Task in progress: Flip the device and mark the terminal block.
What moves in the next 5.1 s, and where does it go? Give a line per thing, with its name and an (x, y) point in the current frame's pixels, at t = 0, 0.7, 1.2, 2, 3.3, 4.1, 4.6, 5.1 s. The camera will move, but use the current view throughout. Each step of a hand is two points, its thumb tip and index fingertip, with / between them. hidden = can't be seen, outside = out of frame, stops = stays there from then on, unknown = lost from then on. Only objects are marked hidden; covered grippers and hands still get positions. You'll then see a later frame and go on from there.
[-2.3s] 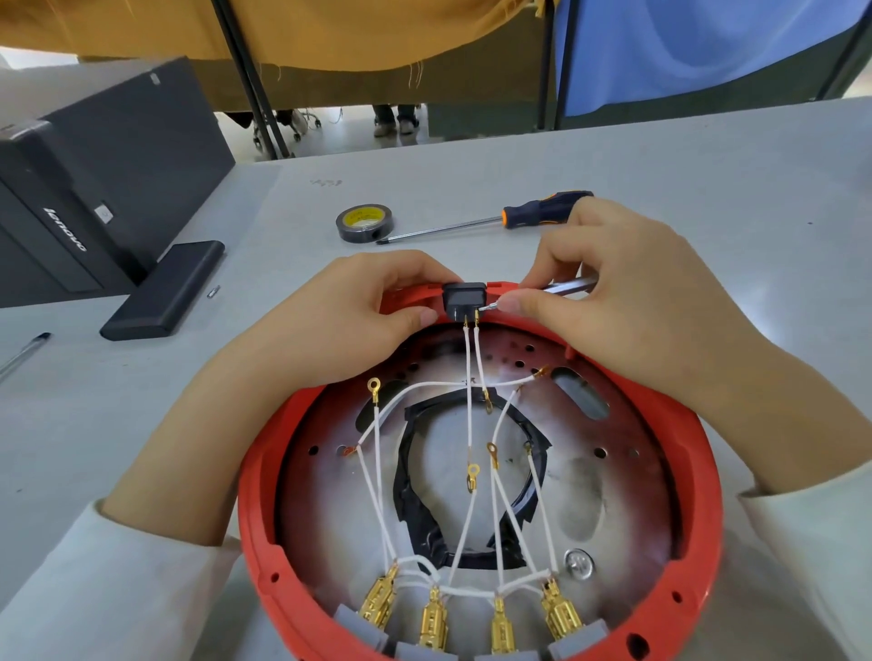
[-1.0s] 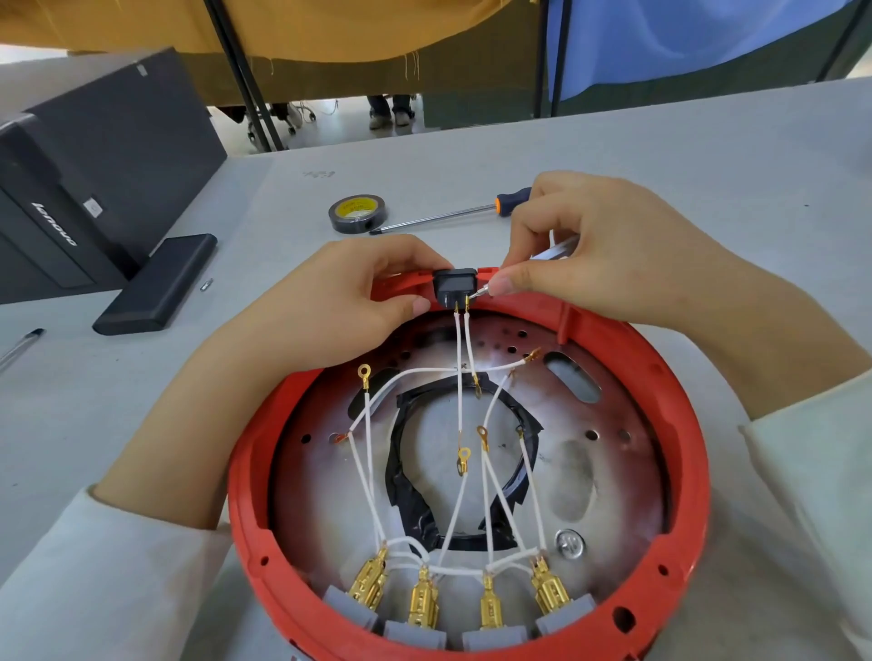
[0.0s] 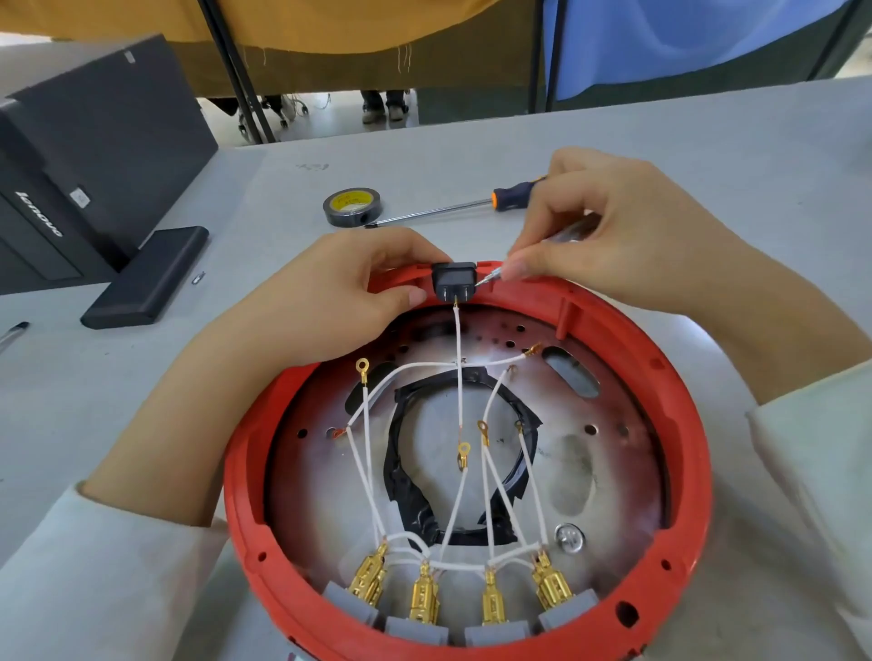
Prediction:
round red appliance base: (467, 466) (469, 462) (465, 471) (463, 477) (524, 552) (529, 544) (510, 526) (486, 489)
slim silver pen-like tool: (548, 245) (532, 256) (510, 245) (534, 268) (543, 398) (483, 470) (587, 305) (543, 197)
short white wire: hidden hidden hidden hidden hidden hidden (497, 395) (469, 235)
left hand: (424, 291)/(459, 269) (432, 285)/(461, 264) (410, 277)/(440, 273) (372, 325)/(399, 271) (388, 384)/(445, 313) (398, 377)/(449, 310) (377, 373)/(431, 302) (365, 355)/(418, 283)
right hand: (489, 269)/(506, 258) (503, 270)/(501, 255) (514, 254)/(499, 224) (519, 310)/(503, 270) (459, 427)/(463, 435) (512, 493)/(489, 502) (560, 344)/(594, 346) (516, 236)/(522, 207)

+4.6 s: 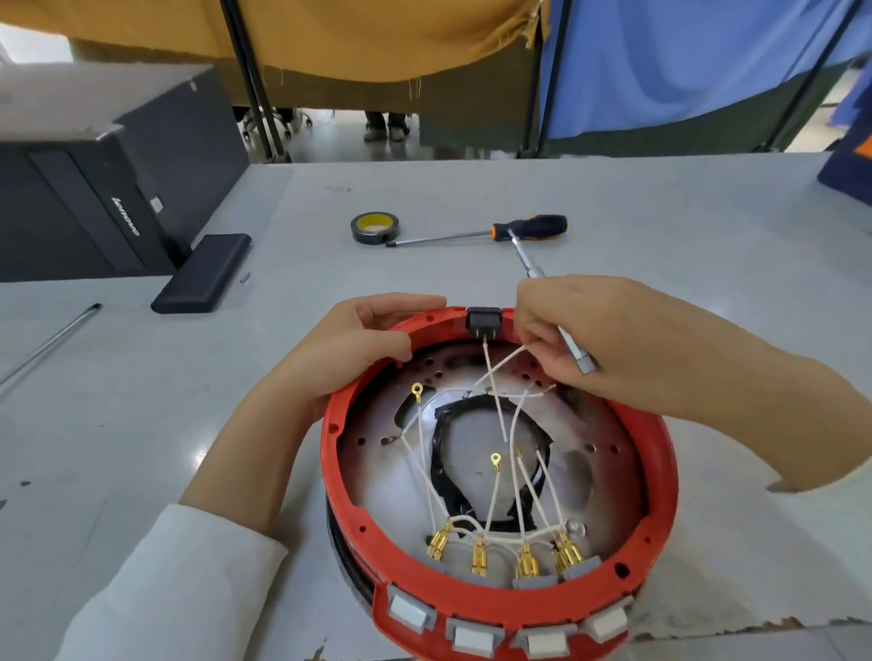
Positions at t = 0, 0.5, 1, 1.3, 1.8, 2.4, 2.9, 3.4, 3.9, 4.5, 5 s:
round red appliance base: (497, 470) (482, 442) (485, 442) (480, 445) (480, 448) (482, 455) (482, 453) (484, 450) stops
slim silver pen-like tool: (556, 313) (532, 237) (519, 239) (556, 225) (538, 281) (527, 293) (521, 290) (513, 280) (524, 272) (513, 261) (513, 257)
short white wire: (499, 365) (475, 260) stops
left hand: (405, 358)/(449, 308) (399, 344)/(440, 294) (396, 342)/(439, 292) (392, 335)/(437, 287) (446, 316)/(471, 294) (448, 317)/(474, 292) (447, 317)/(472, 294) (446, 316)/(471, 293) (472, 304)/(472, 311) (478, 321)/(480, 329) (475, 314)/(480, 315)
right hand: (538, 339)/(558, 336) (510, 264)/(516, 243) (495, 259)/(502, 246) (521, 198)/(521, 228) (519, 233)/(496, 289) (490, 269)/(518, 296) (490, 251)/(524, 290) (488, 235)/(507, 278) (493, 245)/(511, 271) (474, 250)/(498, 273) (475, 241)/(500, 262)

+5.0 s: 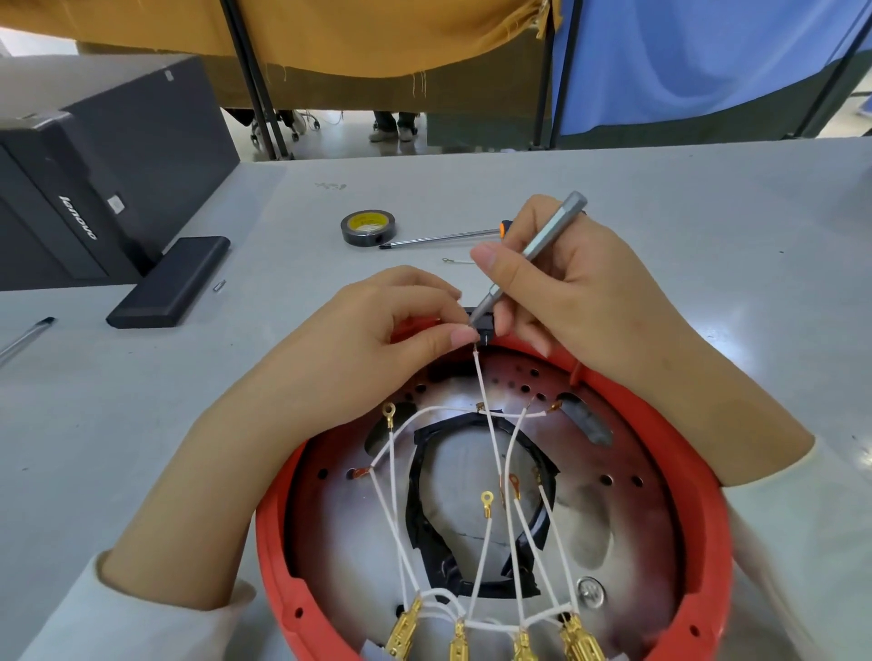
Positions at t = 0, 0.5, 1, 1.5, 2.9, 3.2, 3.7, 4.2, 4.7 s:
slim silver pen-like tool: (526, 259) (515, 276) (510, 281) (513, 272) (537, 252) (522, 309) (504, 352) (610, 234) (583, 262)
longer white wire: (488, 412) (488, 412) (488, 412) (488, 412) (488, 412) (488, 412) (478, 468) (500, 334) (483, 268)
left hand: (477, 333)/(484, 334) (448, 337)/(465, 307) stops
right hand: (476, 238)/(508, 266) (466, 264)/(503, 300) (458, 277)/(498, 301) (470, 252)/(501, 283) (484, 239)/(503, 266) (473, 354)/(475, 350) (475, 399)/(483, 381) (552, 273)/(590, 261) (543, 274)/(565, 265)

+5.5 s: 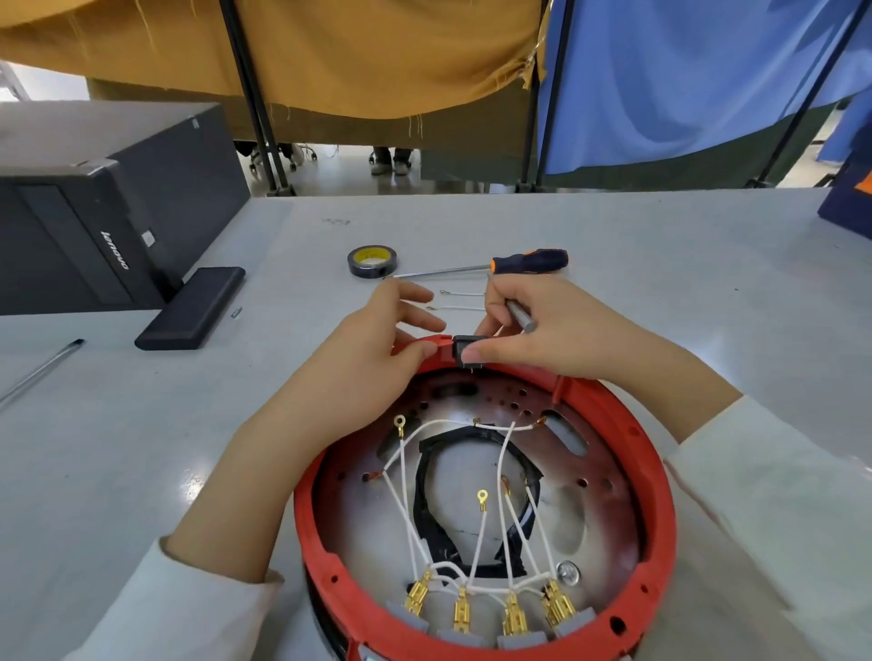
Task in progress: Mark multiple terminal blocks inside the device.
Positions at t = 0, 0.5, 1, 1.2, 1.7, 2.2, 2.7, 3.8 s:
round red appliance base: (484, 502) (468, 456) (490, 478) (502, 460) (490, 449) (475, 498) (483, 497) (482, 495)
slim silver pen-like tool: (519, 315) (594, 306) (506, 305) (556, 308) (549, 292) (582, 336) (543, 298) (547, 323)
left hand: (433, 337)/(438, 298) (402, 332)/(409, 298) (411, 337)/(432, 307) (409, 332)/(421, 291) (415, 330)/(436, 307) (434, 333)/(449, 318) (428, 332)/(447, 322) (432, 334)/(453, 329)
right hand: (461, 357)/(511, 329) (531, 342)/(583, 319) (460, 326)/(500, 314) (517, 317)/(551, 311) (501, 317)/(541, 311) (537, 342)/(575, 343) (496, 254)/(481, 320) (501, 305)/(538, 327)

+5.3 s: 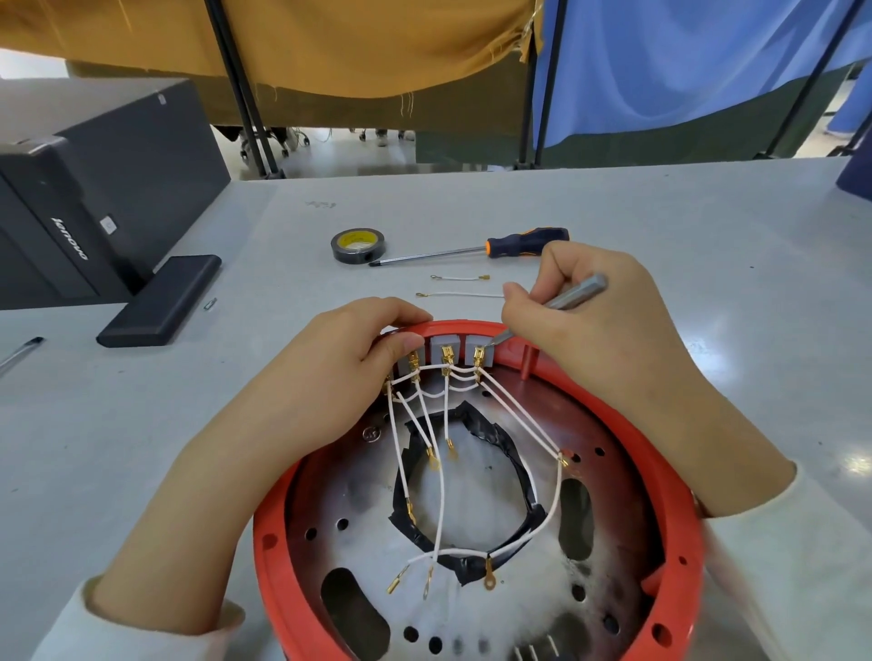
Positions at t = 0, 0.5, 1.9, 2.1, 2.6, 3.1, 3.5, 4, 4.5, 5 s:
round red appliance base: (476, 504) (474, 505) (510, 512) stops
slim silver pen-like tool: (548, 308) (549, 302) (540, 304) (540, 304) (536, 291) (528, 289) (535, 273) (515, 283) (515, 288) (520, 280)
left hand: (416, 324)/(437, 314) (415, 323)/(438, 315) (472, 325)/(486, 326) (470, 324)/(485, 325) (469, 321)/(481, 326) (470, 326)/(485, 327) (473, 326)/(488, 324) stops
right hand: (504, 288)/(547, 314) (498, 285)/(543, 307) (490, 262)/(531, 314) (489, 266)/(534, 316) (490, 257)/(534, 300) (483, 267)/(523, 303) (473, 270)/(510, 317) (457, 270)/(517, 303) (451, 279)/(525, 306) (449, 271)/(527, 303)

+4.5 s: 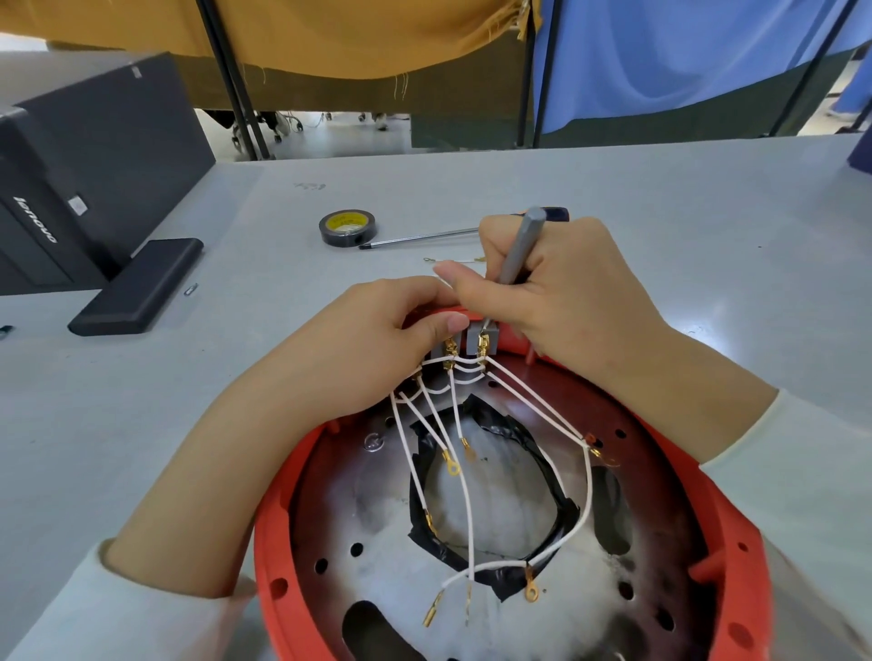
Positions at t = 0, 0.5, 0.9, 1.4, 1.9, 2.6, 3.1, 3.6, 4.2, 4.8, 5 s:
slim silver pen-like tool: (512, 266) (518, 257) (508, 261) (501, 248) (504, 258) (493, 250) (548, 248) (558, 275) (545, 267) stops
right hand: (443, 257)/(524, 285) (440, 248)/(525, 283) (458, 252)/(519, 278) (469, 254)/(513, 259) (463, 250)/(515, 274) (463, 256)/(496, 263) (468, 239)/(518, 270) (500, 282)/(543, 299) (493, 289)/(530, 291) (486, 282)/(529, 288) (482, 288)/(525, 292)

